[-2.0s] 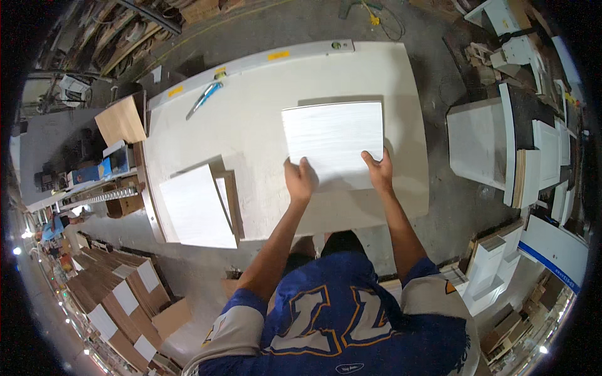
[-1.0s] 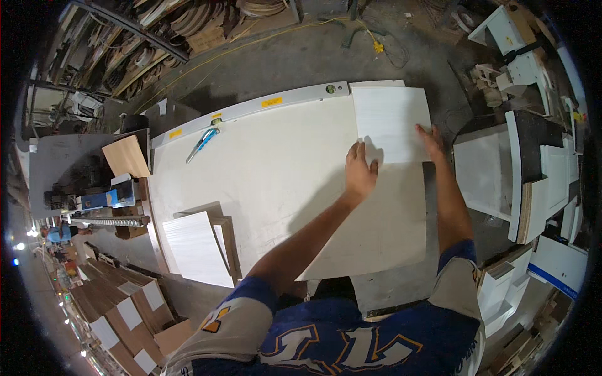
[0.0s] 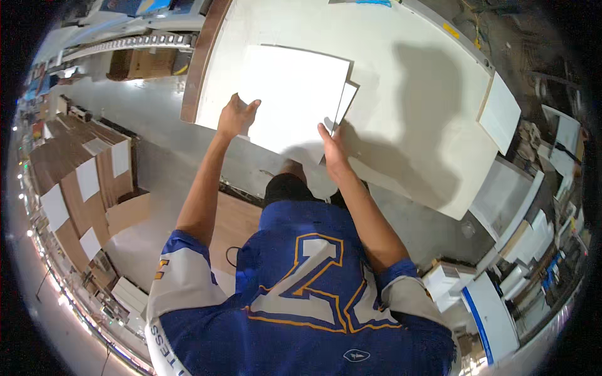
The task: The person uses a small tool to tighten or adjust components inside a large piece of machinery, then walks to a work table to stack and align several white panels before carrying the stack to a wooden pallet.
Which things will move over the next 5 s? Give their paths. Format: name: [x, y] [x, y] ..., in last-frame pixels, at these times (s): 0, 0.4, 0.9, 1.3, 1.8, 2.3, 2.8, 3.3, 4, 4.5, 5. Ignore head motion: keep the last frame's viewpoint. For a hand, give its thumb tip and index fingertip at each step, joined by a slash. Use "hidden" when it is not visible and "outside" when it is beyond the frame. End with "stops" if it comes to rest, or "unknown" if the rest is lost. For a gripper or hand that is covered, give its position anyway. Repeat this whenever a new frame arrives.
stack of white panels: [293, 102] [291, 130] [298, 130] [327, 141] [323, 149] [322, 153] [322, 149] [321, 141] [317, 132] [318, 128] [324, 106]
left hand: [258, 101]/[234, 96] [273, 150]/[257, 146] [282, 150]/[266, 131] [287, 134]/[278, 94] [276, 149]/[260, 109] [270, 159]/[251, 119] [271, 149]/[252, 107] [270, 140]/[248, 100] [264, 126]/[250, 95] [278, 128]/[255, 89] [297, 119]/[267, 72]
right hand: [322, 121]/[338, 119] [330, 131]/[353, 128] [340, 125]/[360, 116] [365, 151]/[389, 131] [347, 167]/[382, 139] [345, 173]/[378, 146] [345, 171]/[362, 153] [346, 166]/[370, 144] [347, 154]/[376, 139] [353, 150]/[385, 129] [364, 130]/[387, 112]

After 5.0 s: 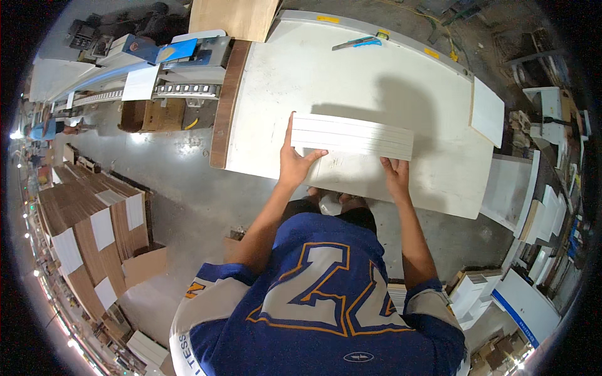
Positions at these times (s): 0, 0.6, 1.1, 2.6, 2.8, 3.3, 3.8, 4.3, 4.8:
stack of white panels: [351, 137] [354, 134] [302, 184] [304, 362] [304, 357] [306, 336] [306, 330] [308, 326] [308, 324]
left hand: [328, 152]/[295, 115] [308, 143]/[297, 108] [290, 231]/[268, 212] [318, 364]/[323, 358] [315, 359]/[321, 353] [314, 338]/[319, 334] [315, 332]/[320, 328] [315, 332]/[320, 327] [299, 340]/[301, 342]
right hand: [382, 154]/[396, 136] [382, 156]/[388, 142] [352, 166]/[344, 140] [289, 364]/[285, 358] [291, 358]/[286, 354] [295, 336]/[290, 333] [297, 330]/[291, 326] unknown

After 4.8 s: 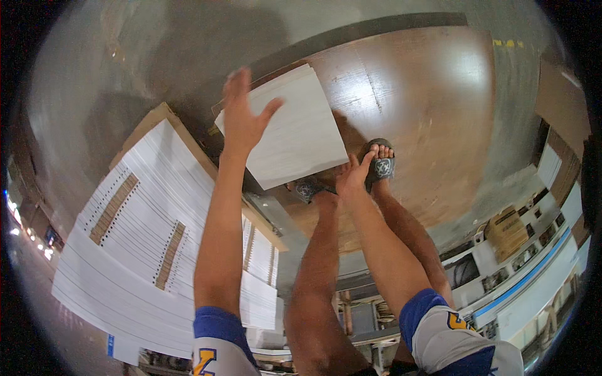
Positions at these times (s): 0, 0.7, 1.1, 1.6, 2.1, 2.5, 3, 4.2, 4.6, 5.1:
stack of white panels: [285, 128] [297, 127] [287, 126] [283, 132] [283, 131] [280, 134] [278, 138] [292, 120] [292, 126] [284, 129]
left hand: [282, 102]/[246, 73] [321, 92]/[301, 63] [239, 97]/[210, 90] [246, 117]/[239, 121] [255, 141]/[244, 142] [263, 171]/[285, 168] [262, 165]/[281, 164] [269, 158]/[257, 148] [229, 142]/[252, 133] [223, 142]/[249, 133]
right hand: [367, 146]/[350, 146] [362, 146]/[332, 140] [350, 88]/[348, 87] [290, 79]/[317, 67] [269, 85]/[293, 45] [220, 136]/[228, 100] [226, 132]/[222, 95] [340, 109]/[343, 105] [344, 88]/[336, 96] [336, 89]/[329, 99]

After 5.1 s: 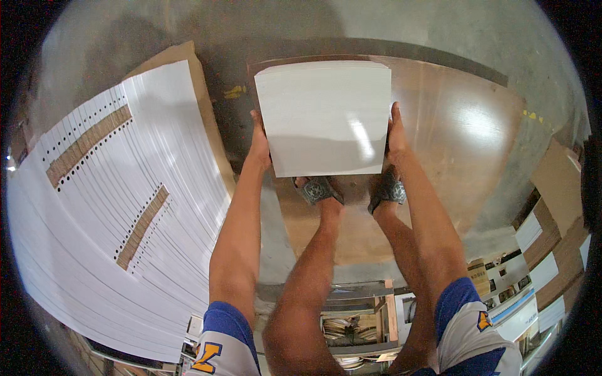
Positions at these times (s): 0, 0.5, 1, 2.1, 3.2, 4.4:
stack of white panels: [325, 118] [306, 112] [302, 110] [321, 113] [325, 117] [304, 117]
left hand: [252, 106]/[277, 109] [236, 105]/[259, 106] [227, 109]/[249, 110] [361, 84]/[344, 48] [360, 84]/[346, 53] [305, 150]/[320, 149]
right hand: [397, 98]/[375, 106] [381, 93]/[362, 99] [369, 93]/[350, 97] [378, 167]/[348, 142] [365, 149]/[349, 141] [320, 63]/[318, 49]

